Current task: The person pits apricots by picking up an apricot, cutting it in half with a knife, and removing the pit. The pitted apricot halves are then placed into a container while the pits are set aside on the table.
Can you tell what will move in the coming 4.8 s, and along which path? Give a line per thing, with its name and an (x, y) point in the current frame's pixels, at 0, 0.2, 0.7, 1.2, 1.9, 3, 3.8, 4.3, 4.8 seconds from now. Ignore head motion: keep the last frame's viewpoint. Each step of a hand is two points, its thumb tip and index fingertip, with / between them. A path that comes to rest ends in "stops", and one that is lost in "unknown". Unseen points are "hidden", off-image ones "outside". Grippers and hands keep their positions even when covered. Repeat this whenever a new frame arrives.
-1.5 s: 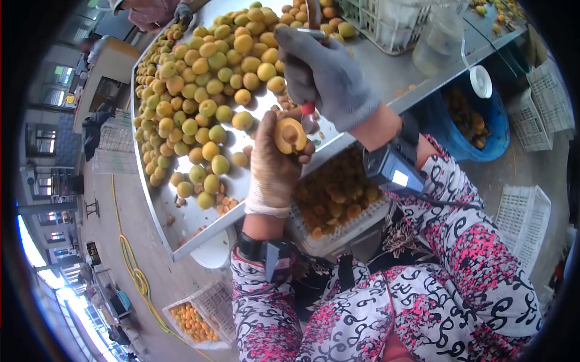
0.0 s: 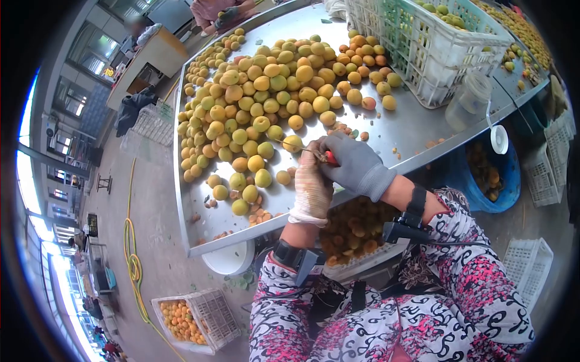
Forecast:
curved knife with red handle: (319, 156) (325, 158) (338, 109) (344, 108) (334, 128) (330, 129) (328, 133) (326, 137) (331, 116)
orange apricot half: (320, 163) (327, 178) (347, 219) hidden hidden hidden hidden hidden hidden
yellow apricot: (292, 143) (292, 143) (292, 143) (293, 139) (310, 142) (308, 149) (310, 153) (308, 152) (294, 134)
left hand: (312, 142)/(326, 138) (333, 156)/(336, 148) (341, 186)/(347, 171) (294, 154)/(293, 130) (331, 148)/(311, 122) (300, 145)/(315, 125) (298, 142)/(317, 136) (298, 137)/(314, 136) (292, 129)/(288, 116)
right hand: (322, 165)/(325, 148) (320, 168)/(319, 150) (331, 121)/(341, 119) (338, 117)/(343, 121) (324, 131)/(324, 141) (327, 133)/(322, 137) (323, 138)/(327, 146) (317, 143)/(325, 146) (331, 128)/(340, 124)

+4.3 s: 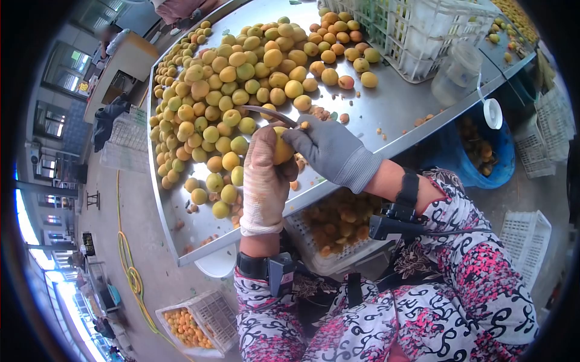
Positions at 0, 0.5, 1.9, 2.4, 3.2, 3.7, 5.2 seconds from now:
curved knife with red handle: (297, 126) (303, 101) (295, 126) (293, 131) (290, 142) (285, 145) (330, 77)
yellow apricot: (278, 146) (258, 128) (257, 113) (258, 122) (260, 127) (258, 129) (300, 141)
left hand: (264, 131)/(283, 126) (253, 123)/(250, 107) (258, 120)/(264, 102) (259, 122)/(261, 105) (238, 121)/(266, 115) (235, 124)/(261, 114) (264, 137)/(304, 132)
right hand: (287, 134)/(298, 136) (303, 115)/(313, 109) (287, 135)/(294, 131) (284, 142)/(290, 136) (280, 150)/(289, 136) (277, 154)/(282, 150) (326, 74)/(311, 94)

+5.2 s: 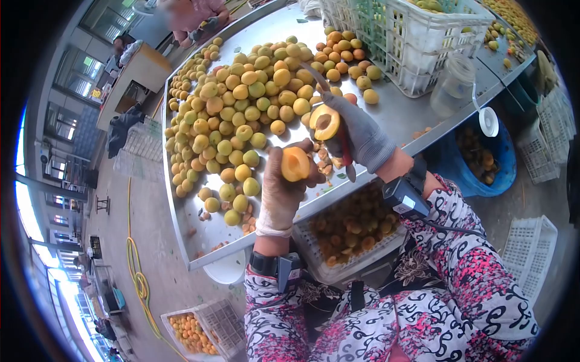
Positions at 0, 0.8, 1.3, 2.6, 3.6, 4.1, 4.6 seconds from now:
curved knife with red handle: (330, 98) (318, 116) (335, 101) (366, 74) (313, 110) (304, 124) (304, 129)
yellow apricot: (304, 154) (302, 146) (302, 157) (320, 166) (340, 207) hidden hidden
left hand: (273, 151)/(308, 147) (290, 140)/(301, 142) (291, 137)/(303, 140) (305, 138)/(326, 146) (333, 198)/(336, 177) (250, 193)/(243, 172) (261, 184)/(253, 172)
right hand: (326, 96)/(314, 113) (304, 134)/(303, 130) (312, 108)/(314, 115) (345, 69)/(357, 99) (304, 123)/(312, 119) (297, 133)/(300, 138) (296, 141)/(303, 145)

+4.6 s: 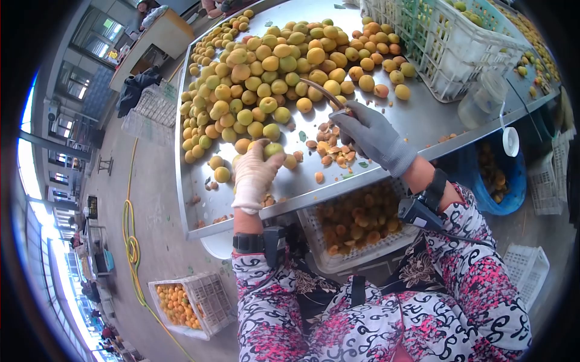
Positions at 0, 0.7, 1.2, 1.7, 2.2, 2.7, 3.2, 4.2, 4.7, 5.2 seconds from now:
curved knife with red handle: (343, 108) (348, 111) (337, 140) (331, 141) (337, 129) (338, 127) (339, 124) (331, 134) (333, 134) (332, 143)
green apricot: (273, 152) (329, 118) (299, 132) (303, 127) (325, 111) (321, 112) (314, 104) (317, 119) (317, 122) (312, 135)
left hand: (281, 159)/(273, 145) (337, 133)/(321, 100) (290, 137)/(306, 116) (281, 121)/(312, 115) (307, 110)/(328, 105) (304, 108)/(317, 100) (295, 99)/(306, 95) (301, 110)/(305, 103) (307, 114)/(313, 109) (301, 127)/(309, 119)
right hand: (333, 118)/(337, 124) (343, 110)/(331, 129) (332, 150)/(332, 148) (324, 148)/(322, 140) (329, 135)/(329, 131) (332, 131)/(332, 130) (333, 131)/(336, 134) (323, 140)/(329, 145) (326, 142)/(331, 143) (325, 150)/(330, 151)

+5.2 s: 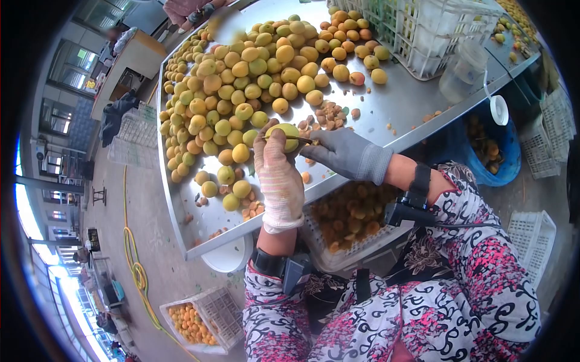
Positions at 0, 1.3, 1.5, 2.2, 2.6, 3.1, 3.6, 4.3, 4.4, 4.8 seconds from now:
curved knife with red handle: (310, 141) (317, 116) (321, 114) (317, 117) (327, 110) (328, 141) (366, 91) (401, 52) (400, 55) (378, 70)
green apricot: (283, 138) (305, 143) (307, 142) (303, 140) (302, 134) (286, 140) (317, 134) (351, 143) (350, 143) (347, 154)
left hand: (274, 131)/(281, 121) (316, 155)/(295, 118) (315, 155)/(301, 118) (305, 144)/(302, 117) (281, 113)/(284, 97) (263, 123)/(292, 112) (305, 124)/(316, 110) (337, 120)/(357, 126) (335, 120)/(356, 127) (344, 123)/(351, 128)
right hand: (303, 150)/(309, 150) (299, 141)/(303, 121) (302, 130)/(306, 114) (301, 121)/(299, 120) (308, 116)/(303, 119) (325, 160)/(322, 160) (349, 68)/(361, 99) (368, 43)/(361, 58) (364, 47)/(356, 60) (342, 72)/(326, 78)

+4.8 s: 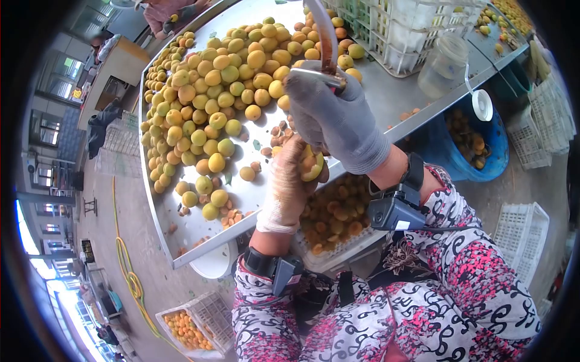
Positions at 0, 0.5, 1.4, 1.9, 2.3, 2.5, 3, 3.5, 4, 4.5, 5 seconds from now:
curved knife with red handle: (328, 77) (338, 70) (342, 65) (341, 65) (306, 101) (332, 67) (311, 92) (275, 114) (262, 136) (296, 104) (289, 103)
green apricot: (311, 164) (310, 162) (305, 176) (299, 176) (301, 171) (303, 163) (303, 174) (300, 172) (296, 171) (293, 170) hidden
left hand: (304, 133)/(315, 135) (299, 132)/(320, 134) (300, 142)/(319, 149) (291, 145)/(314, 158) (300, 140)/(309, 137) (309, 141)/(315, 138) (317, 167)/(317, 145) (314, 144)/(306, 133) (249, 124)/(266, 116) (292, 152)/(304, 148) (230, 153)/(216, 136)
right hand: (285, 85)/(274, 91) (294, 75)/(288, 88) (321, 52)/(335, 99) (321, 52)/(331, 98) (266, 98)/(266, 114) (299, 62)/(313, 98) (269, 99)/(266, 117) (246, 118)/(260, 131) (260, 143)/(268, 129) (291, 122)/(295, 100) (284, 120)/(289, 112)

